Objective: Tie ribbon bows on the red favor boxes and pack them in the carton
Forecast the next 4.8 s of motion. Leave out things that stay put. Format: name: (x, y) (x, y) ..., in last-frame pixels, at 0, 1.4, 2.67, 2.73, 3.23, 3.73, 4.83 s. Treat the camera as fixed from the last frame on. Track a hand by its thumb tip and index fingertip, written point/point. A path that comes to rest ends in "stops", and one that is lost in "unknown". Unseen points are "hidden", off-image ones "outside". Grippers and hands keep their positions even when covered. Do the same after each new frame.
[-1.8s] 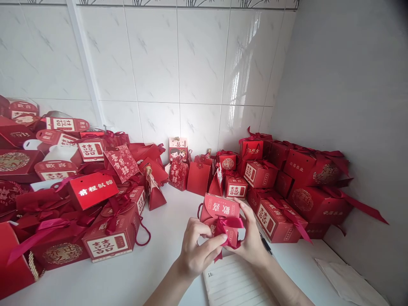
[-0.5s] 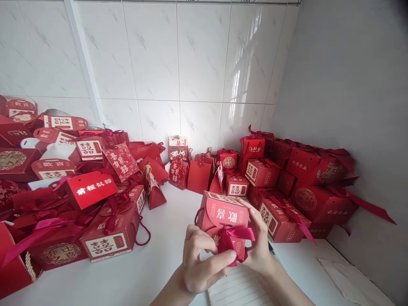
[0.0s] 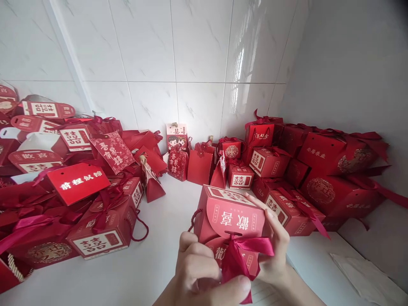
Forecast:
red favor box with ribbon bow and cord handles: (229, 231) (230, 232) (234, 202) (230, 202) (232, 207) (239, 201) (219, 209)
white lined notepad: (263, 296) (263, 296) (263, 296) (263, 296) (263, 296) hidden (211, 302)
left hand: (226, 273)/(247, 279) (225, 269)/(252, 279) (214, 279)/(214, 261) (221, 299)/(218, 273) unknown
right hand: (238, 248)/(268, 212) (239, 248)/(270, 214) (234, 215)/(253, 188) (233, 215)/(252, 188) (232, 220)/(251, 192) (237, 216)/(259, 188) (230, 228)/(233, 189)

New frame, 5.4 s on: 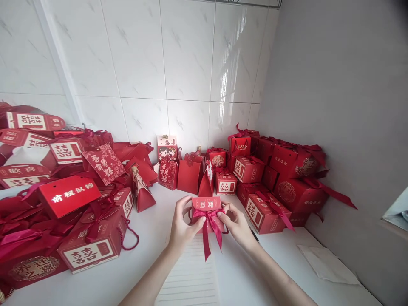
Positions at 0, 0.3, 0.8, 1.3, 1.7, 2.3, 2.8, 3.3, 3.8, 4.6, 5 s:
left hand: (202, 216)/(192, 201) (192, 209)/(192, 219) (194, 214)/(192, 224) (194, 214)/(194, 222) (195, 216)/(195, 222) (200, 222)/(207, 221) (205, 226)/(213, 225) (206, 227)/(214, 225) (206, 228)/(215, 225) (206, 228)/(214, 226) (204, 231)/(213, 228)
right hand: (218, 212)/(224, 218) (220, 210)/(224, 219) (221, 210)/(226, 220) (210, 238)/(220, 196) (212, 233)/(220, 196) (215, 226)/(226, 194) (215, 227)/(228, 194) (214, 227)/(227, 195) (213, 227)/(227, 196) (213, 227)/(227, 195) (213, 234)/(231, 197)

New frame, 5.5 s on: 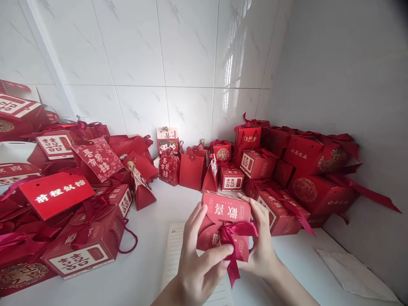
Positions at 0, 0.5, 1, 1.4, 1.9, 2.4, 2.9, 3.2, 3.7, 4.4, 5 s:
red favor box with ribbon bow and cord handles: (224, 225) (226, 232) (226, 232) stops
left hand: (219, 257)/(231, 249) (225, 267)/(237, 263) (226, 269)/(239, 263) (228, 264)/(239, 258) (227, 270)/(240, 265) (235, 270)/(241, 258) (233, 266)/(239, 258) (231, 265)/(240, 255) (232, 263)/(239, 254) (227, 260)/(238, 257) (228, 265)/(238, 257)
right hand: (221, 252)/(248, 199) (225, 259)/(255, 204) (225, 260)/(256, 204) (225, 260)/(257, 204) (226, 264)/(257, 206) (227, 264)/(258, 205) unknown

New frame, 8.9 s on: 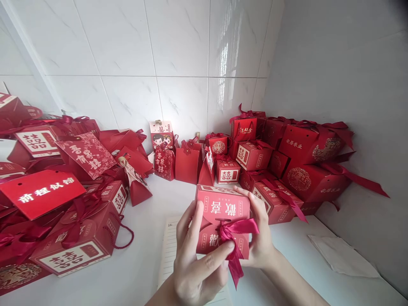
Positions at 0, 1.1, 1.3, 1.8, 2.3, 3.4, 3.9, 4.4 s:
red favor box with ribbon bow and cord handles: (222, 221) (223, 222) (223, 221) (223, 222) (222, 222) (221, 210) (216, 214) (213, 207)
left hand: (221, 253)/(231, 244) (220, 253)/(231, 245) (220, 254)/(232, 246) (220, 255)/(232, 245) (218, 252)/(231, 244) (198, 203)/(208, 200) (198, 209)/(191, 191) (170, 196)/(177, 192)

